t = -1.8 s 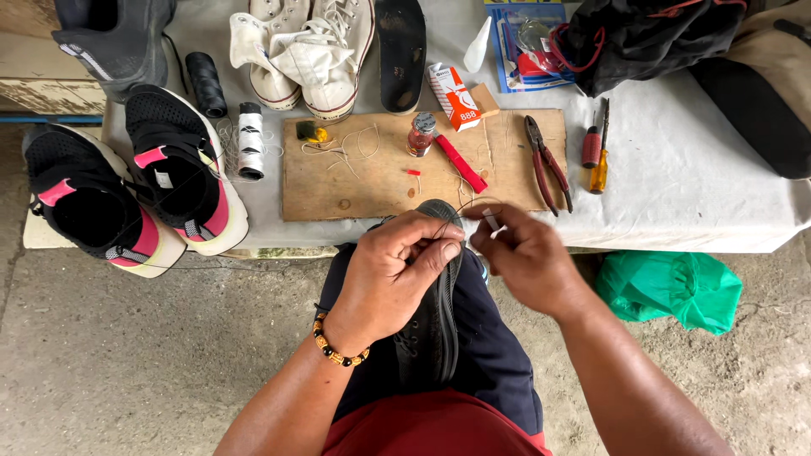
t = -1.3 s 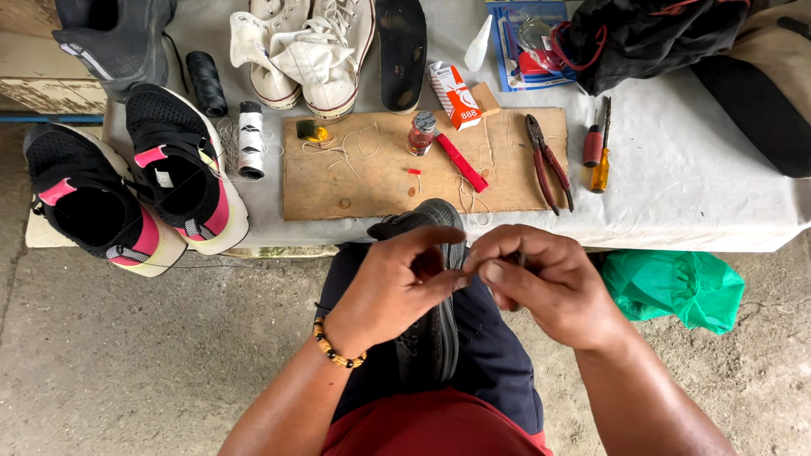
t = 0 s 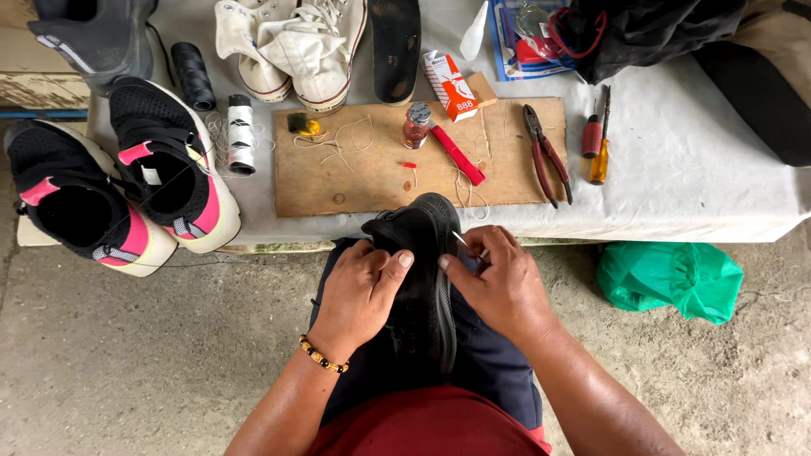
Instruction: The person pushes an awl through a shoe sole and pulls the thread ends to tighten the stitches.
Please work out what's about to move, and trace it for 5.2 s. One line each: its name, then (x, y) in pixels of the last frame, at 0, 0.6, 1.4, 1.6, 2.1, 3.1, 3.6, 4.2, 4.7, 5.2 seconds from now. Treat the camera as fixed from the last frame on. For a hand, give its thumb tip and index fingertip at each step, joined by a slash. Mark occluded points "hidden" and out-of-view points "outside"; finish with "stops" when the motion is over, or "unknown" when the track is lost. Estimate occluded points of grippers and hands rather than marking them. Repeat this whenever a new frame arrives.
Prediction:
stitching awl: (469, 247) (481, 248) (466, 233) (463, 232) (462, 232) (482, 270) (482, 270) (469, 248) (458, 238) (458, 242)
left hand: (403, 250)/(389, 283) (403, 267)/(406, 258) (392, 259)/(374, 271) (383, 251)/(366, 270) (366, 244)/(352, 268) (426, 264)/(415, 276) (426, 266)/(419, 271) (424, 261)/(424, 262) (426, 262)/(423, 277) (401, 249)/(401, 256)
right hand: (448, 260)/(463, 245) (466, 248)/(459, 255) (432, 253)/(467, 247) (431, 253)/(466, 249) (435, 250)/(466, 252) (482, 279)/(466, 249) (492, 280)/(472, 254) (499, 265)/(469, 238) (490, 256)/(461, 237) (485, 251)/(469, 238)

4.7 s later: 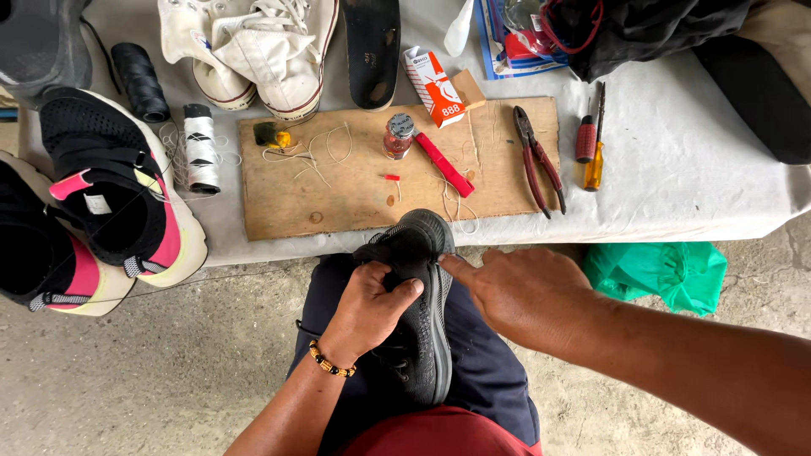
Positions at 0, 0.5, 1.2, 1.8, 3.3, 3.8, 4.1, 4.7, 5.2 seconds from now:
black sneaker with dark sole: (418, 308) (408, 309) (408, 309) (409, 312) (403, 379) stops
stitching awl: (444, 261) (443, 264) (446, 265) (445, 263) (450, 258) (453, 263) (462, 277) (531, 320) (467, 264)
black stitching thread: hidden hidden hidden hidden (355, 340) (361, 353) (378, 339) (430, 295) (424, 257)
left hand: (410, 280)/(408, 296) (383, 278)/(382, 282) (366, 305)/(370, 301) (395, 272)/(406, 267) (332, 281)/(320, 291) (341, 289)/(333, 280) (374, 296)/(363, 275) (445, 270)/(442, 275) (409, 264)/(412, 259)
right hand: (478, 282)/(446, 258) (472, 276)/(455, 259) (456, 266)/(460, 264) (445, 269)/(461, 260) (470, 259)/(455, 257) (471, 267)/(460, 266) (471, 281)/(461, 278) (506, 339)/(484, 312) (435, 266)/(435, 257)

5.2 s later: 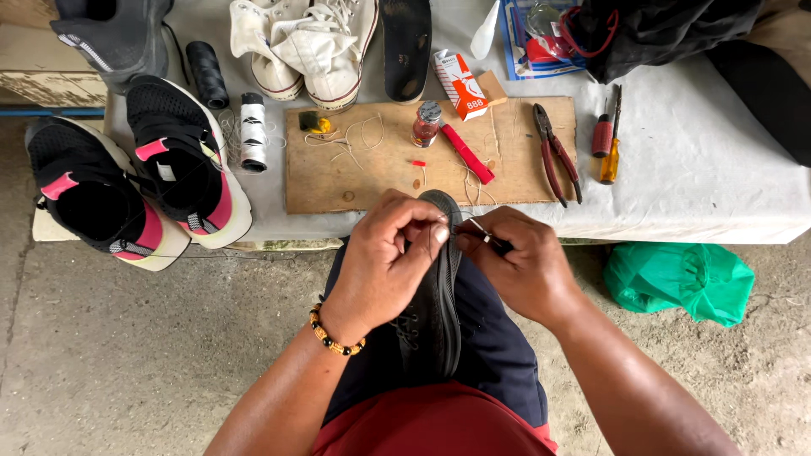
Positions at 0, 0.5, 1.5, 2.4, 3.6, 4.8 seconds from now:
stitching awl: (492, 239) (550, 224) (474, 236) (472, 230) (488, 273) (461, 252)
black stitching thread: (454, 228) (509, 220) (471, 310) (475, 306) hidden hidden
left hand: (441, 228)/(443, 224) (490, 233)/(501, 221) (419, 250)/(411, 278) (406, 255)/(407, 255) (439, 275)/(426, 277) (422, 276)/(421, 267)
right hand: (462, 241)/(462, 233) (536, 231)/(531, 197) (441, 259)/(481, 260) (443, 258)/(481, 259) (486, 283)/(469, 252) (492, 270)/(465, 243)

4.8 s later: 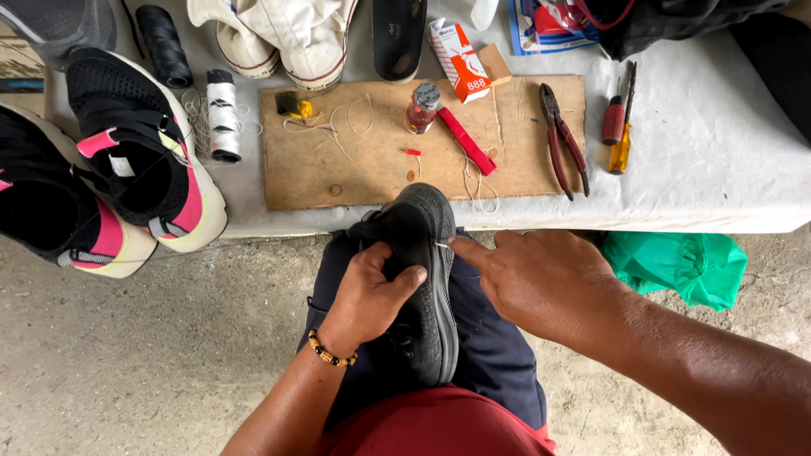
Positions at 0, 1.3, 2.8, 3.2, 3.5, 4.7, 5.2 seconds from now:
black sneaker with dark sole: (419, 286) (415, 290) (418, 281) (408, 283) (408, 283) (421, 295) (439, 360)
stitching awl: (454, 247) (451, 243) (484, 249) (469, 252) (511, 268) (459, 242) (481, 257)
black stitching thread: hidden (373, 274) (455, 264) (440, 257) (364, 314) (440, 243) (463, 277)
left hand: (411, 269)/(410, 259) (363, 287)/(366, 280) (393, 259)/(391, 263) (355, 271)/(344, 285) (343, 268)/(335, 279) (405, 270)/(398, 252) (409, 272)/(381, 267)
right hand: (488, 268)/(457, 237) (474, 258)/(469, 250) (481, 248)/(480, 280) (480, 260)/(470, 249) (514, 271)/(501, 260) (481, 244)/(463, 242) (497, 268)/(481, 277)

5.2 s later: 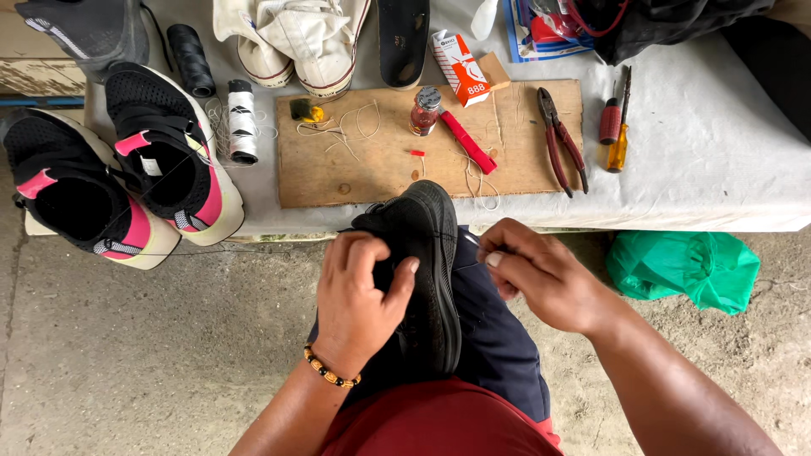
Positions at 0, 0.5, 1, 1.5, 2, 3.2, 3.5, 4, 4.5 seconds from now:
stitching awl: (482, 247) (528, 276) (510, 235) (545, 220) (467, 241) (458, 232) (457, 231) (491, 249) (473, 263)
black stitching thread: (464, 266) (484, 232) (448, 236) (496, 298) hidden hidden hidden hidden hidden
left hand: (413, 262)/(387, 257) (474, 231)/(477, 223) (433, 230)/(436, 220) (488, 325)/(496, 292) (401, 288)/(398, 278) (389, 248)/(368, 267) (370, 245)/(353, 267) (434, 276)/(415, 260) (413, 272)/(413, 256)
right hand: (496, 257)/(481, 266) (504, 288)/(505, 273) (471, 235)/(464, 226) (541, 222)/(522, 182) (461, 243)/(461, 231) (425, 256)/(464, 251) (429, 253)/(464, 254) (485, 258)/(475, 242) (487, 278)/(467, 250)

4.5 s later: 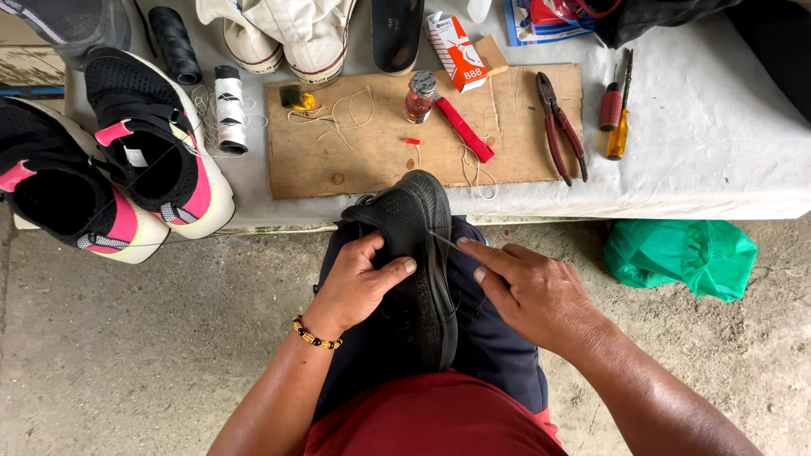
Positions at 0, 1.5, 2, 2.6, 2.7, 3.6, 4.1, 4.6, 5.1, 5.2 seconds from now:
stitching awl: (469, 255) (445, 230) (444, 234) (447, 233) (446, 233) (447, 235) (447, 232) (445, 232) (446, 232) (452, 233)
black stitching thread: hidden hidden hidden (363, 302) (357, 300) (378, 309) (371, 301) (368, 303) hidden hidden
left hand: (408, 264)/(408, 247) (415, 261)/(417, 244) (409, 254)/(406, 239) (354, 272)/(347, 265) (351, 261)/(347, 256) (381, 250)/(380, 243) (370, 252)/(370, 240) (355, 253)/(368, 246) (392, 246)/(402, 237) (391, 246)/(401, 238)
right hand: (483, 269)/(463, 241) (483, 252)/(452, 226) (477, 248)/(449, 222) (455, 239)/(463, 235) (454, 233)/(463, 235) (451, 235)/(462, 236) (454, 232)/(464, 232) (452, 232)/(459, 231) (447, 237)/(468, 232) (443, 237)/(472, 233)

